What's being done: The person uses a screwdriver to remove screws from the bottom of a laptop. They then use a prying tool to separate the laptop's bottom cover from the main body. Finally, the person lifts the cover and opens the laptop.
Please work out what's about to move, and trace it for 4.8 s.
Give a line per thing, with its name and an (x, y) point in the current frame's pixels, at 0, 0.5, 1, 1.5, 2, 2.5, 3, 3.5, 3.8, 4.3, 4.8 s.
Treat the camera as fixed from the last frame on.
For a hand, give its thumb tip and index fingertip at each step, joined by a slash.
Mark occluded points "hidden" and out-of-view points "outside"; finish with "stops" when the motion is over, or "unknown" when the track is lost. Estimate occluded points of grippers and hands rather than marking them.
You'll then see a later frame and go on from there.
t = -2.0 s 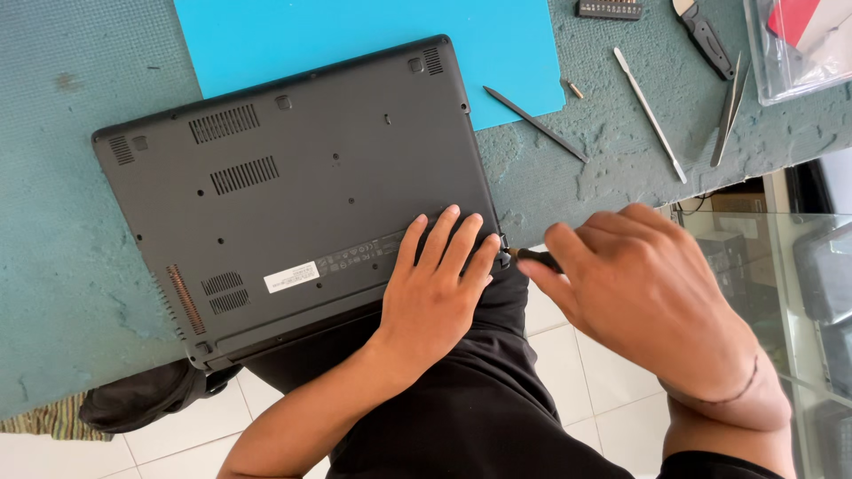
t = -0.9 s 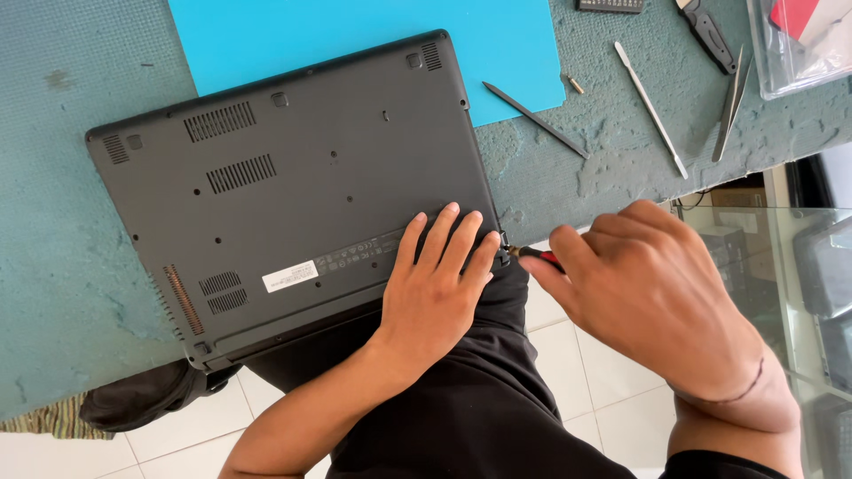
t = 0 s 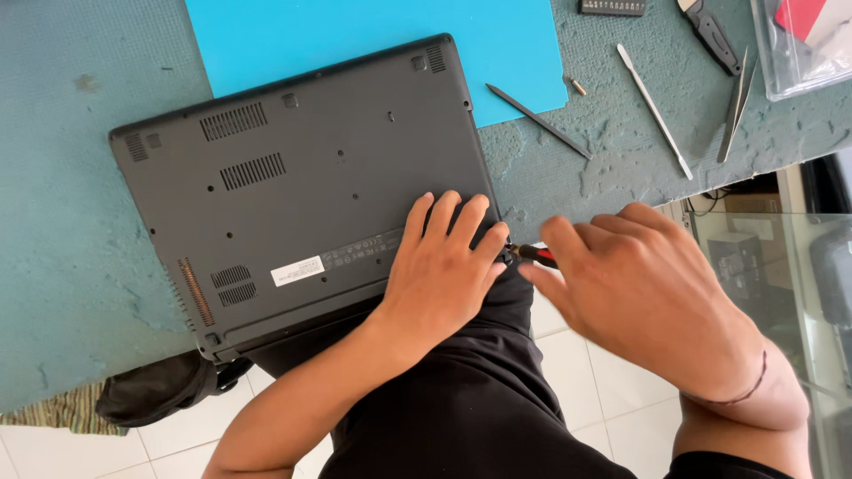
black and red screwdriver: (546, 257) (529, 259) (521, 261) (529, 258) (531, 261) (529, 264) (520, 259) (532, 265) (530, 260) (523, 262) (534, 259)
left hand: (499, 262)/(495, 230) (513, 259)/(518, 233) (505, 269)/(512, 232) (506, 257)/(497, 237) (499, 285)/(501, 234) (505, 275)/(500, 236) (501, 247)/(491, 252) stops
right hand: (525, 268)/(577, 256) (560, 262)/(555, 259) (554, 271)/(546, 256) (553, 276)/(575, 280) (552, 280)/(568, 281) (525, 275)/(574, 282) (559, 267)/(564, 287) (531, 273)/(566, 273) (525, 273)/(566, 272) (524, 273)/(563, 277) (520, 270)/(565, 260)

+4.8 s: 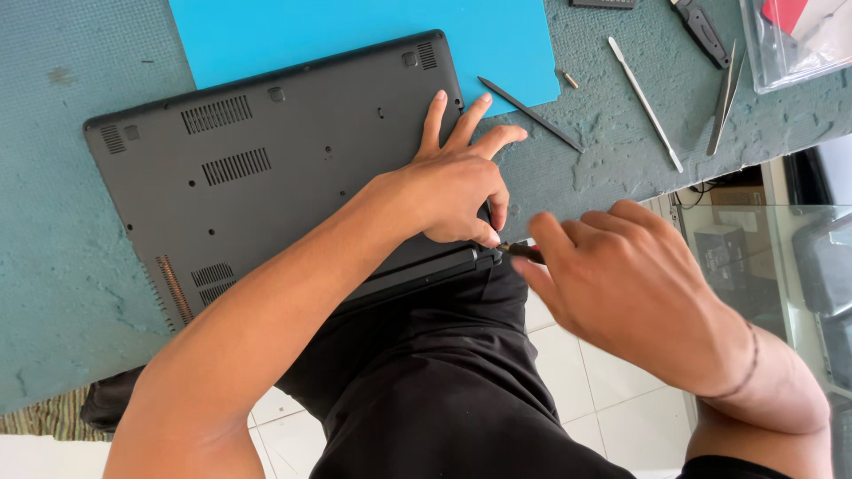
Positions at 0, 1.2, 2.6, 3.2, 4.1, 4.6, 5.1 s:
black and red screwdriver: (531, 253) (545, 253) (568, 249) (534, 251) (524, 254) (528, 251) (538, 259)
left hand: (492, 246)/(488, 242) (497, 246)/(490, 242) (489, 223)/(483, 226) (465, 258)/(482, 241) (462, 258)/(481, 241) (462, 259)/(480, 241) (473, 269)/(475, 242)
right hand: (517, 264)/(562, 253) (508, 242)/(592, 272) (545, 254)/(601, 258) (511, 253)/(578, 262) (526, 280)/(541, 244) (512, 253)/(569, 263) (530, 267)/(555, 253)

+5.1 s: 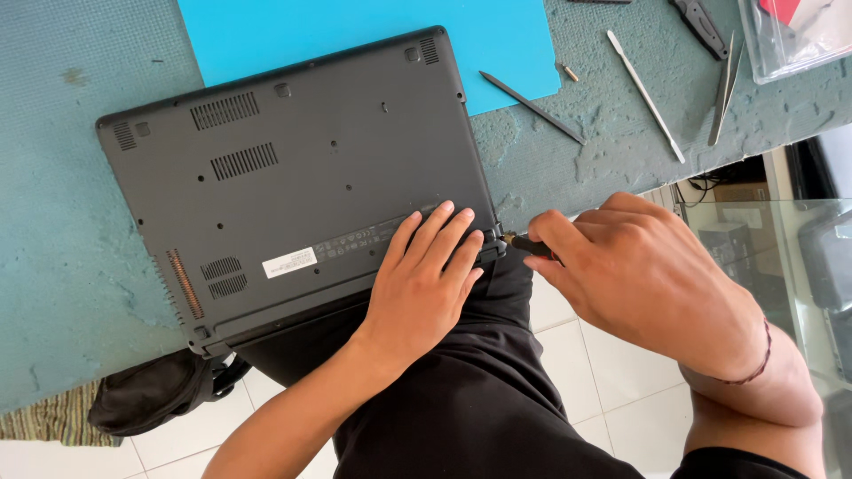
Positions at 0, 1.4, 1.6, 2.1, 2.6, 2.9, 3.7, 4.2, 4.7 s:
black and red screwdriver: (539, 249) (535, 242) (540, 241) (540, 237) (544, 226) (546, 230) (513, 250) (522, 251) (511, 253)
left hand: (476, 262)/(477, 235) (489, 253)/(495, 244) (486, 253)/(496, 243) (494, 256)/(504, 241) (475, 252)/(500, 240) (477, 245)/(506, 240) (530, 268)/(484, 213) (522, 259)/(497, 224) (524, 263)/(516, 228)
right hand: (531, 257)/(556, 242) (523, 251)/(555, 242) (501, 249)/(572, 244) (503, 235)/(582, 248) (527, 233)/(540, 217) (530, 233)/(554, 226) (514, 252)/(562, 265) (506, 252)/(574, 260) (517, 268)/(526, 248)

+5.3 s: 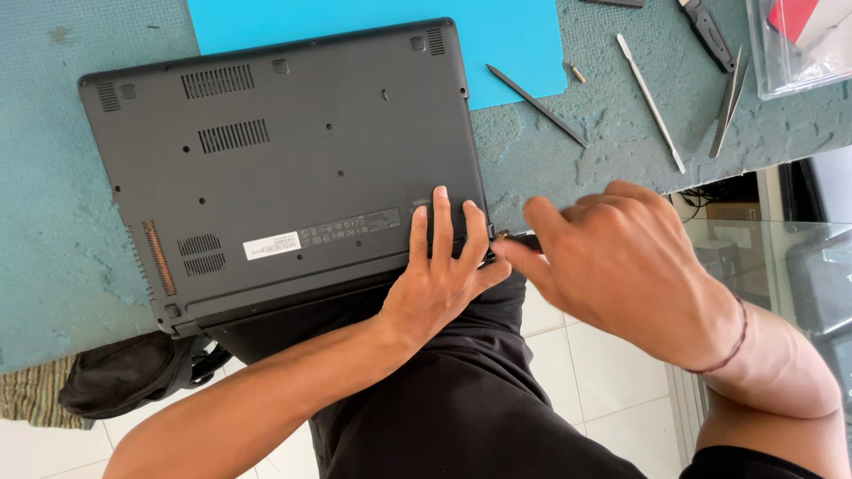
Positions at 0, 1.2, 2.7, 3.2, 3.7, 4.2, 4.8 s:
black and red screwdriver: (528, 242) (569, 229) (540, 240) (524, 247) (550, 251) (537, 247) (476, 280)
left hand: (502, 245)/(487, 240) (479, 243)/(502, 237) (469, 247)/(468, 234) (470, 246)/(466, 235) (478, 256)/(469, 226) (464, 264)/(463, 240) (426, 303)/(432, 296)
right hand: (500, 248)/(569, 243) (539, 221)/(616, 242) (525, 249)/(536, 216) (533, 247)/(546, 252) (498, 244)/(582, 258) (539, 247)/(554, 241) (478, 290)/(481, 275)

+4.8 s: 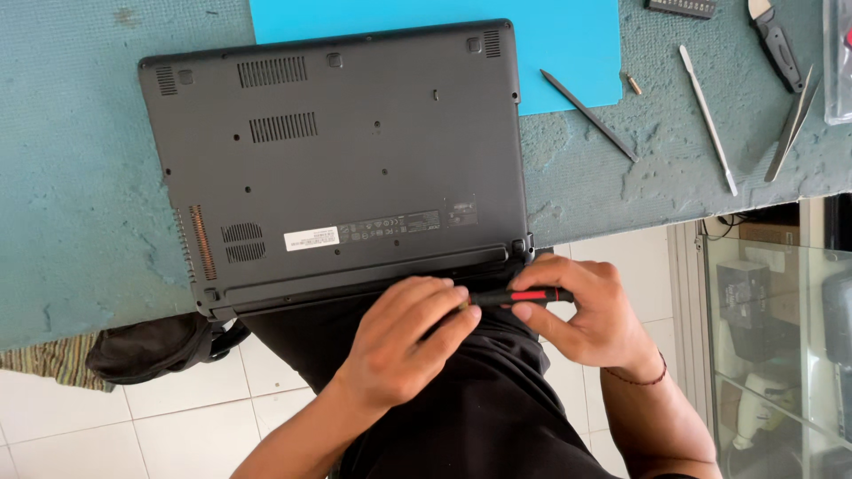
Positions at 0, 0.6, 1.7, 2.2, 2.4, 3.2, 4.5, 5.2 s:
black and red screwdriver: (516, 295) (483, 325) (495, 332) (502, 320) (514, 317) (506, 299) (444, 289) (463, 293)
left hand: (466, 315)/(473, 309) (421, 352)/(430, 350) (406, 359)/(401, 348) (416, 340)/(416, 335) (429, 337)/(429, 334) (458, 324)/(444, 267) (422, 274)/(424, 262) (425, 274)/(425, 261)
right hand: (516, 305)/(520, 289) (484, 323)/(489, 315) (508, 335)/(513, 316) (517, 319)/(526, 307) (530, 317)/(536, 307) (511, 297)/(523, 294) (478, 300)/(460, 286) (454, 307)/(509, 300)

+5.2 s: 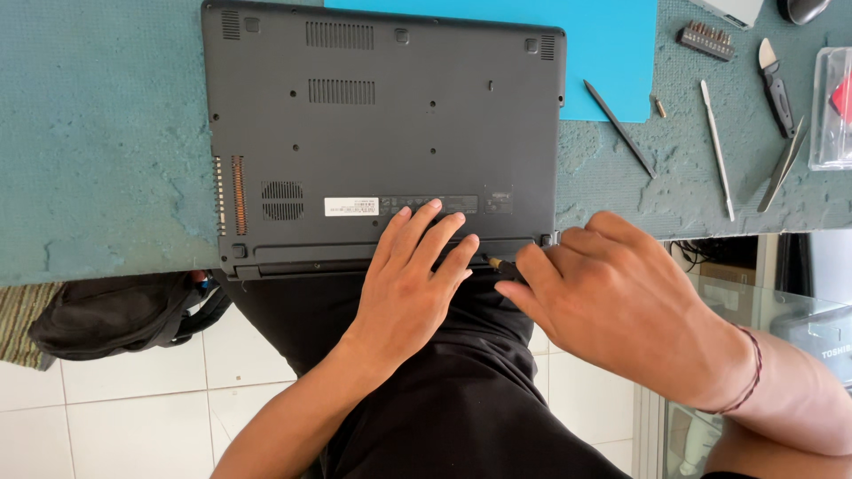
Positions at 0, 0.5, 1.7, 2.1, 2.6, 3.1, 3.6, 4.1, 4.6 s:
black and red screwdriver: (511, 271) (501, 266) (489, 264) (493, 263) (496, 262) (500, 261) (496, 262) (501, 264) (510, 270)
right hand: (500, 285)/(557, 281) (518, 280)/(531, 270) (486, 271)/(540, 287) (485, 276)/(501, 253) (542, 270)/(533, 297) (497, 271)/(554, 285) (537, 273)/(530, 268) (526, 277)/(547, 286) (513, 275)/(554, 280)

